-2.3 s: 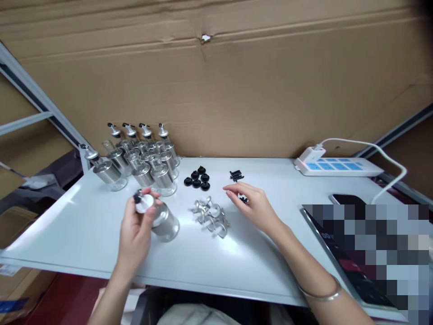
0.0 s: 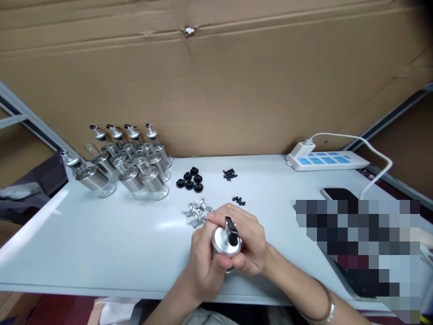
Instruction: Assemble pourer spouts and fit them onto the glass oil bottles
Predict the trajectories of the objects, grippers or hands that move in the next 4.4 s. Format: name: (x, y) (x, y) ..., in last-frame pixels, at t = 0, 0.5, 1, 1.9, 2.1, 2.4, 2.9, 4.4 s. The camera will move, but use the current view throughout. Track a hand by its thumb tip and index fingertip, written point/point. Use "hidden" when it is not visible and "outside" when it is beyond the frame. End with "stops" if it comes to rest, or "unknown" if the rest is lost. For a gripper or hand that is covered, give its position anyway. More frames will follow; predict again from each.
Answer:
glass oil bottle with steel sleeve: (228, 261) (227, 260) (224, 249) (103, 202) (106, 189) (107, 178) stops
silver metal pourer spout: (227, 241) (226, 241) (242, 194) (231, 180) (228, 181) (213, 194) (209, 216) (210, 228)
black flip lever cap: (231, 232) (233, 230) (245, 176) (225, 175) (222, 175) (212, 182) (203, 209) hidden
black ribbed rubber stopper: hidden hidden (242, 205) (235, 184) (231, 185) (214, 203) hidden (206, 237)
left hand: (226, 260)/(236, 236) (230, 264)/(236, 237) (238, 267)/(238, 235) (108, 198)/(84, 180) (111, 185)/(89, 166) (118, 175)/(98, 161) (164, 195)/(159, 180) (213, 214)/(218, 237)
right hand: (236, 267)/(205, 218) (237, 269)/(208, 216) (257, 200)/(224, 192) (238, 173)/(223, 184) (236, 174)/(221, 185) (214, 197)/(210, 197) (203, 221)/(207, 207) (214, 216)/(215, 227)

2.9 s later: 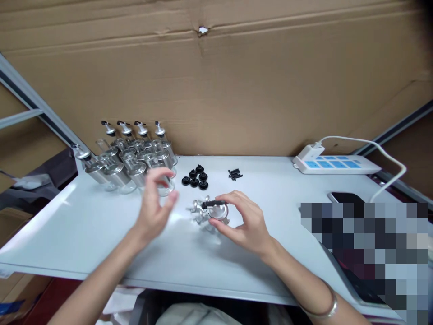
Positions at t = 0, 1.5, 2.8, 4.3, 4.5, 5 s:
silver metal pourer spout: (217, 211) (219, 225) (216, 225) (214, 214) (217, 218) (217, 218)
black flip lever cap: (212, 204) hidden hidden (249, 181) (248, 180) (244, 184)
left hand: (173, 189)/(169, 175) (220, 210)/(224, 233) (221, 223)/(218, 233) (225, 222)/(216, 221) (226, 227)/(217, 224) (226, 228)/(216, 224)
right hand: (211, 217)/(215, 203) (221, 212)/(221, 224) (215, 215)/(215, 223) (256, 170)/(246, 182) (253, 171)/(246, 178) (252, 186)/(246, 186)

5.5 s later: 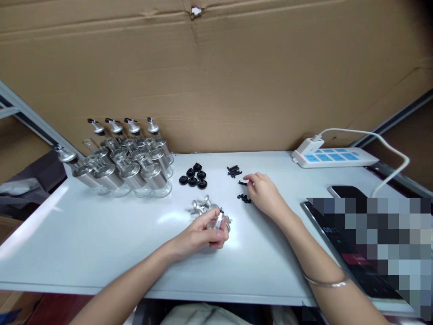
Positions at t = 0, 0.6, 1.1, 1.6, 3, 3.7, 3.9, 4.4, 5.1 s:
silver metal pourer spout: (219, 221) (214, 217) (213, 209) (214, 209) (216, 213) (217, 213) (217, 212) (217, 211) (220, 198)
black flip lever cap: (243, 183) (238, 176) (239, 175) stops
small black spout tip: (221, 209) (214, 201) (218, 194) (223, 199) (248, 179) (253, 185) (251, 188) (247, 193) hidden
black ribbed rubber stopper: hidden (214, 225) (210, 215) (210, 215) hidden hidden hidden hidden (216, 202)
left hand: (229, 233)/(219, 227) (220, 232)/(213, 214) (214, 218)/(216, 207) (212, 216)/(219, 210) (216, 224)/(216, 209) (216, 223)/(216, 208) (216, 222)/(216, 208) (215, 222)/(217, 208) (221, 201)/(225, 197)
right hand: (249, 183)/(242, 181) (239, 186)/(235, 177) (235, 186)/(226, 181) (223, 198)/(220, 199) (246, 178)/(250, 183) (254, 182)/(251, 186) (254, 186)/(250, 191) (254, 196)/(245, 194) (226, 194)/(220, 195)

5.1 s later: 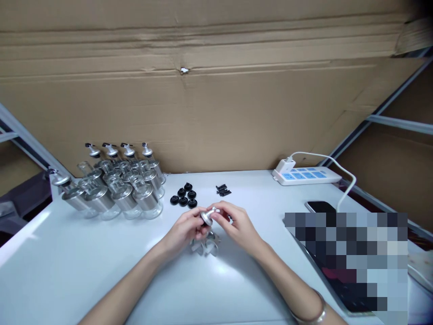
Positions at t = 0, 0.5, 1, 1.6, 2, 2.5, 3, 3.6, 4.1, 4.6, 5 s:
silver metal pourer spout: (208, 217) (212, 213) (208, 222) (204, 216) (206, 214) (210, 218) (216, 219) (218, 207) (221, 200) (225, 197) (223, 195)
black ribbed rubber stopper: (204, 221) (206, 212) (202, 220) (199, 216) (202, 214) (206, 218) (209, 218) (193, 204) (192, 193) (201, 198) (201, 197)
left hand: (208, 220)/(213, 216) (207, 218)/(206, 213) (205, 216)/(197, 227) (202, 200)/(194, 218) (204, 205)/(199, 217) (208, 215)/(201, 216) (206, 222)/(210, 219) (192, 208)/(195, 201) (188, 194)/(193, 188) (198, 195)/(204, 200) (195, 195)/(205, 197)
right hand: (212, 213)/(208, 214) (211, 212)/(215, 222) (207, 219)/(211, 230) (209, 217)/(206, 218) (211, 217)/(210, 217) (212, 216)/(213, 225) (214, 212)/(217, 230) (220, 206)/(225, 223) (225, 198)/(221, 211) (227, 196)/(223, 206) (225, 196)/(220, 205)

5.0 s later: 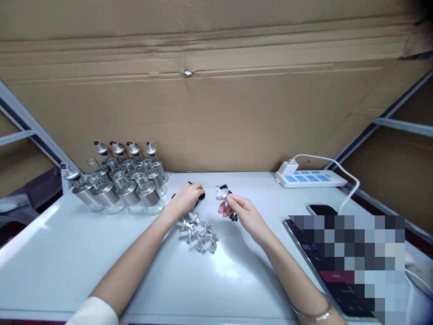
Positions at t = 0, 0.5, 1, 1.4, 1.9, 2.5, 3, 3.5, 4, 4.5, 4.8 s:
silver metal pourer spout: (222, 194) (212, 215) hidden hidden hidden hidden hidden hidden hidden hidden hidden
pile of silver metal spouts: (198, 233) (198, 233) (195, 229) (193, 231) (185, 230) (187, 237) stops
silver pourer spout with black stopper: (72, 174) (72, 174) (72, 174) (72, 174) (72, 174) (72, 174) (72, 174) (70, 173) (73, 174) (65, 172) (41, 172)
black flip lever cap: (64, 166) (64, 166) (64, 166) (64, 166) (64, 166) (64, 166) (64, 166) (66, 167) (66, 168) (59, 166) (15, 166)
left hand: (195, 194)/(205, 196) (186, 207)/(194, 202) (184, 204)/(194, 205) (180, 202)/(192, 205) (180, 203)/(190, 207) (179, 203)/(187, 210) (108, 190)/(106, 182) (78, 173)/(68, 170) (79, 174)/(70, 169) (70, 171)/(61, 167) (35, 172)/(49, 167)
right hand: (223, 195)/(219, 204) (216, 215)/(211, 221) (210, 217)/(205, 211) (209, 214)/(207, 205) (194, 215)/(192, 207) (201, 200)/(197, 196) (251, 179)/(243, 179) (246, 181)/(239, 181) (241, 182)/(233, 184) (236, 186)/(228, 186) (237, 186)/(229, 186)

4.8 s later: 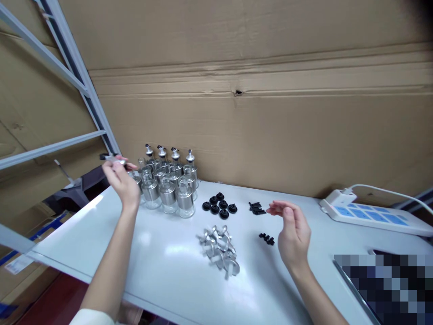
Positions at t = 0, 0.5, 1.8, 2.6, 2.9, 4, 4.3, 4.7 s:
silver pourer spout with black stopper: (118, 163) (239, 227) (250, 254) (253, 253) (250, 250) (230, 217) (237, 216) (239, 219)
black flip lever cap: (106, 157) (248, 217) (256, 239) (261, 234) (264, 218) (265, 216) stops
left hand: (116, 163)/(123, 160) (243, 215)/(245, 229) (256, 240)/(253, 258) (261, 252)/(250, 256) (261, 251)/(247, 250) (237, 224)/(229, 220) (245, 224)/(239, 220) (245, 226)/(241, 222)
right hand: (286, 207)/(273, 204) (253, 225)/(244, 211) (257, 247)/(255, 249) (270, 229)/(261, 243) (272, 207)/(266, 220) (272, 219)/(261, 214) (272, 216)/(262, 209) (272, 217)/(262, 213)

